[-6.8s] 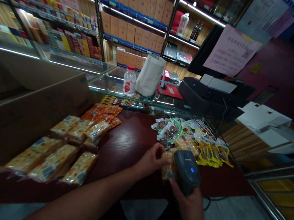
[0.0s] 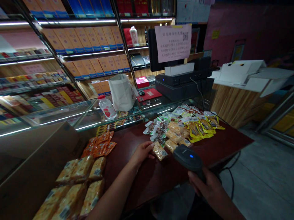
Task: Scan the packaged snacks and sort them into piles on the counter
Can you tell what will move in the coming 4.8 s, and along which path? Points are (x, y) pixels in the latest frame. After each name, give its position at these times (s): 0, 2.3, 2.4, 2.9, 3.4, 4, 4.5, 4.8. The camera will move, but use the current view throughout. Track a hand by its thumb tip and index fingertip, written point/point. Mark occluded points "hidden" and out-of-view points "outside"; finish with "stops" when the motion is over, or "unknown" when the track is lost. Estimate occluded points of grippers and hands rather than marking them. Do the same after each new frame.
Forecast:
black handheld barcode scanner: (188, 159) (179, 165) (177, 166) (186, 166) (185, 178) (175, 188) (182, 184) (184, 180)
clear-wrapped golden pastry: hidden (152, 184) (164, 191) (166, 183) (140, 177) (139, 171) (148, 166) (153, 162)
left hand: (157, 144)/(156, 146) (147, 205)/(146, 162) (160, 216)/(160, 172) (164, 196)/(164, 181) (134, 180)/(130, 172) (133, 175)/(129, 166) (141, 168)/(138, 160) (146, 163)/(144, 156)
right hand: (186, 170)/(188, 175) (171, 184)/(173, 179) (169, 186)/(173, 174) (173, 186)/(175, 176) (182, 194)/(183, 193) (177, 208)/(170, 186) (182, 204)/(175, 188) (184, 197)/(179, 186)

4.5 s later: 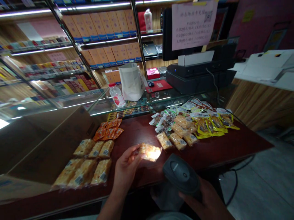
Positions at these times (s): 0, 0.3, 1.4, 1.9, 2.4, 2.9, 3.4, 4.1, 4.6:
black handheld barcode scanner: (181, 174) (185, 171) hidden hidden hidden (181, 153) (190, 152) (185, 162) (179, 164)
clear-wrapped golden pastry: (150, 152) (155, 150) (169, 134) stops
clear-wrapped golden pastry: (84, 147) (84, 147) (84, 147) (93, 140) (101, 134) (159, 169) (166, 164) (144, 143) (146, 143)
left hand: (143, 153)/(141, 146) (149, 150)/(147, 144) (119, 137)/(117, 135) (86, 149)/(87, 148) (104, 143)/(99, 134) (159, 178)/(161, 158) (157, 168)/(157, 161) (137, 147)/(135, 142) (139, 146)/(137, 141)
right hand: (179, 192)/(174, 177) (182, 186)/(178, 175) unknown

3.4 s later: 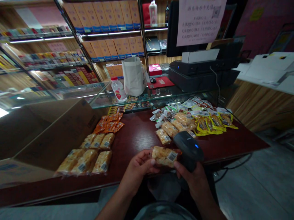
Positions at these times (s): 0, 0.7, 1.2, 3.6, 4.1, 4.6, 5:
black handheld barcode scanner: (189, 147) (183, 155) (177, 158) hidden (166, 152) (175, 145) (171, 152)
clear-wrapped golden pastry: (165, 156) (145, 137) (147, 136) (172, 122) stops
clear-wrapped golden pastry: (85, 162) (85, 162) (85, 162) (89, 157) (146, 156) (158, 156) (139, 140)
left hand: (157, 159)/(156, 154) (138, 140)/(135, 135) (139, 139)/(137, 134) (94, 159)/(85, 154) (140, 148)/(141, 145) (147, 156)/(142, 156) (131, 144)/(126, 145)
right hand: (173, 161)/(177, 159) (178, 169)/(178, 166) (175, 171)/(173, 161) unknown

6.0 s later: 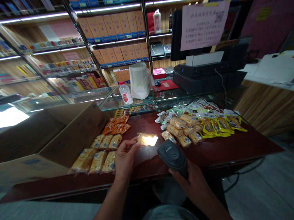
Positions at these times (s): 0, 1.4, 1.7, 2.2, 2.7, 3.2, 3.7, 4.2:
black handheld barcode scanner: (173, 156) (194, 152) (187, 152) (186, 157) (182, 160) (177, 163) (192, 155) (194, 150)
clear-wrapped golden pastry: (147, 140) (157, 139) stops
clear-wrapped golden pastry: (83, 160) (83, 160) (85, 159) (88, 158) (124, 161) (157, 172) (171, 179) (167, 162)
left hand: (140, 143)/(135, 144) (138, 145)/(137, 139) (95, 157)/(89, 151) (87, 161)/(82, 155) (129, 159)/(123, 149) (161, 165)/(153, 153) (177, 197)/(167, 163) (159, 166)/(157, 153)
right hand: (170, 168)/(169, 158) (191, 165)/(197, 177) (183, 165)/(192, 178) (182, 171)/(191, 180) unknown

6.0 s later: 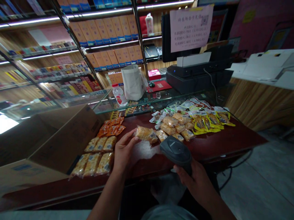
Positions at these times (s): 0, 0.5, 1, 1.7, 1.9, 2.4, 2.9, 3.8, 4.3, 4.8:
black handheld barcode scanner: (176, 151) (189, 146) (192, 149) (178, 151) (178, 151) (167, 149) (173, 142) (168, 154) (185, 144) (195, 146)
clear-wrapped golden pastry: (147, 134) (150, 134) (153, 134) stops
clear-wrapped golden pastry: (105, 163) (105, 163) (105, 163) (129, 155) (137, 155) (153, 160) (140, 144) (138, 140) (151, 133) (160, 127)
right hand: (174, 164)/(176, 169) (187, 157)/(190, 166) (189, 163)/(193, 177) (174, 164)/(180, 171) (174, 164)/(179, 169) (160, 165)/(165, 152) (168, 155)/(172, 158) (165, 168)/(164, 156) (181, 156)/(185, 165) (190, 158)/(193, 168)

